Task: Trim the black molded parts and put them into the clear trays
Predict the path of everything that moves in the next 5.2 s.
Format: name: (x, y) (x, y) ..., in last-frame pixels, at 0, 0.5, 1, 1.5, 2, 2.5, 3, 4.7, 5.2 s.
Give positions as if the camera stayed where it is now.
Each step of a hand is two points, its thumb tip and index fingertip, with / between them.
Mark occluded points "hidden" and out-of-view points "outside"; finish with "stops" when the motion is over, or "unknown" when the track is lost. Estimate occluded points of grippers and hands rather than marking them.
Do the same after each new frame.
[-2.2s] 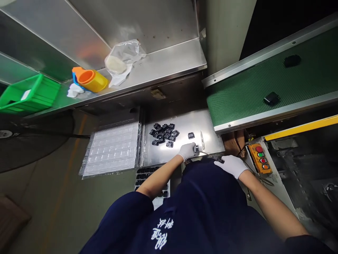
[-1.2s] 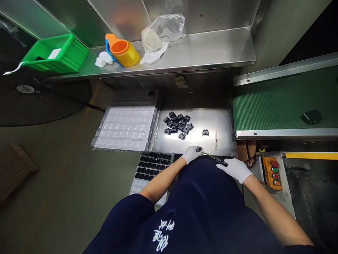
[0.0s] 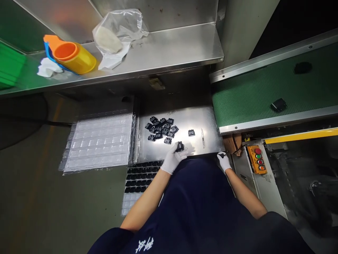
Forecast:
black molded plastic part: (180, 147) (184, 147) (200, 148) (199, 152) (195, 154) (193, 154) (182, 156) (175, 156) (183, 154)
left hand: (178, 142)/(183, 146) (180, 141)/(188, 152) (198, 147)/(196, 154) (192, 151)/(193, 161) (194, 161)/(196, 160) (198, 158)/(195, 165) (190, 165)/(186, 170) (181, 161)/(181, 169) (186, 157)/(187, 166)
right hand: (217, 155)/(217, 154) (210, 152)/(210, 157) (195, 151)/(201, 156) (200, 153)/(197, 157) (191, 154)/(198, 163) (198, 149)/(200, 165) (179, 174)/(196, 176) (191, 175)/(194, 187) unknown

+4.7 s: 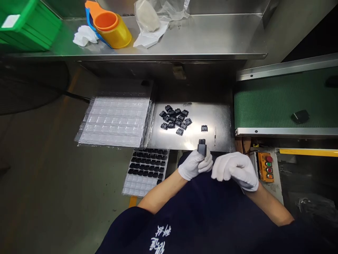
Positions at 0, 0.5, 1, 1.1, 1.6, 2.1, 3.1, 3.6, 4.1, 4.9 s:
black molded plastic part: (202, 148) (209, 148) (212, 152) (214, 153) (219, 156) (219, 151) (213, 156) (215, 157) (208, 154) (213, 155)
left hand: (210, 154)/(204, 162) (214, 151)/(209, 160) (215, 159)/(209, 161) (213, 161)/(206, 164) (215, 160)/(210, 169) (216, 155)/(212, 164) (213, 148)/(203, 156) (215, 147)/(205, 157) (203, 141)/(201, 156) (209, 144)/(205, 155)

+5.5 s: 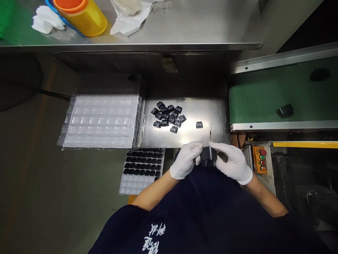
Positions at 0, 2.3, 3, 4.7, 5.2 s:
black molded plastic part: (209, 156) (214, 160) (204, 152) (209, 158) (212, 165)
left hand: (203, 143)/(200, 156) (224, 176)/(223, 152) (192, 144)/(191, 155) (203, 161)/(202, 150) (223, 181)/(220, 156)
right hand: (214, 154)/(207, 143) (220, 161)/(208, 162) (201, 159)/(202, 149) (212, 160)/(202, 154) (216, 168)/(205, 169)

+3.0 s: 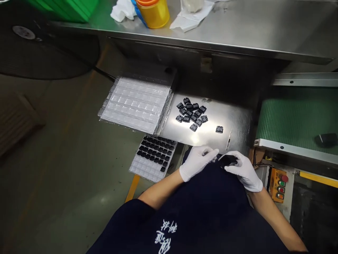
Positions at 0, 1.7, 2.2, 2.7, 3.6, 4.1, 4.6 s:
black molded plastic part: (228, 162) (236, 170) (241, 178) (241, 179) (242, 178) (242, 176) (239, 164)
left hand: (219, 150)/(214, 160) (230, 172)/(228, 159) (248, 201)/(248, 172) (247, 200)/(246, 174) (245, 193)/(246, 175) (249, 189)/(241, 175) (243, 176)/(236, 162)
right hand: (224, 168)/(225, 158) (240, 174)/(226, 163) (244, 184)/(227, 180) unknown

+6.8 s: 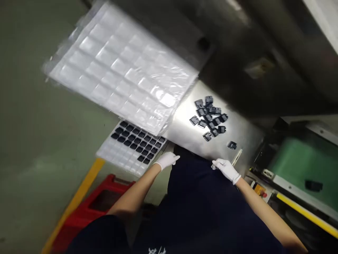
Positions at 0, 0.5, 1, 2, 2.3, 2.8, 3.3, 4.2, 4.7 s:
black molded plastic part: (232, 145) (232, 146) (242, 161) (269, 203) (265, 200) (265, 204) (268, 216) (266, 221) (266, 214)
left hand: (182, 155)/(175, 162) (242, 153)/(234, 155) (259, 178)/(253, 176) (313, 244)/(293, 242) (301, 243)/(287, 241) (297, 233)/(284, 236) (320, 247)/(296, 237) outside/(286, 234) (309, 233)/(288, 243)
right hand: (212, 161)/(214, 169) (242, 186)/(236, 187) unknown

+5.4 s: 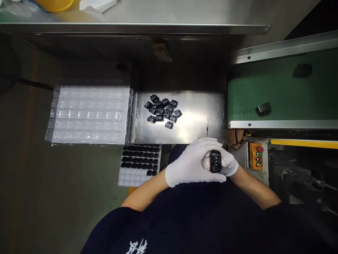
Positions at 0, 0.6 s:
left hand: (225, 183)/(225, 151) (211, 145)/(212, 153)

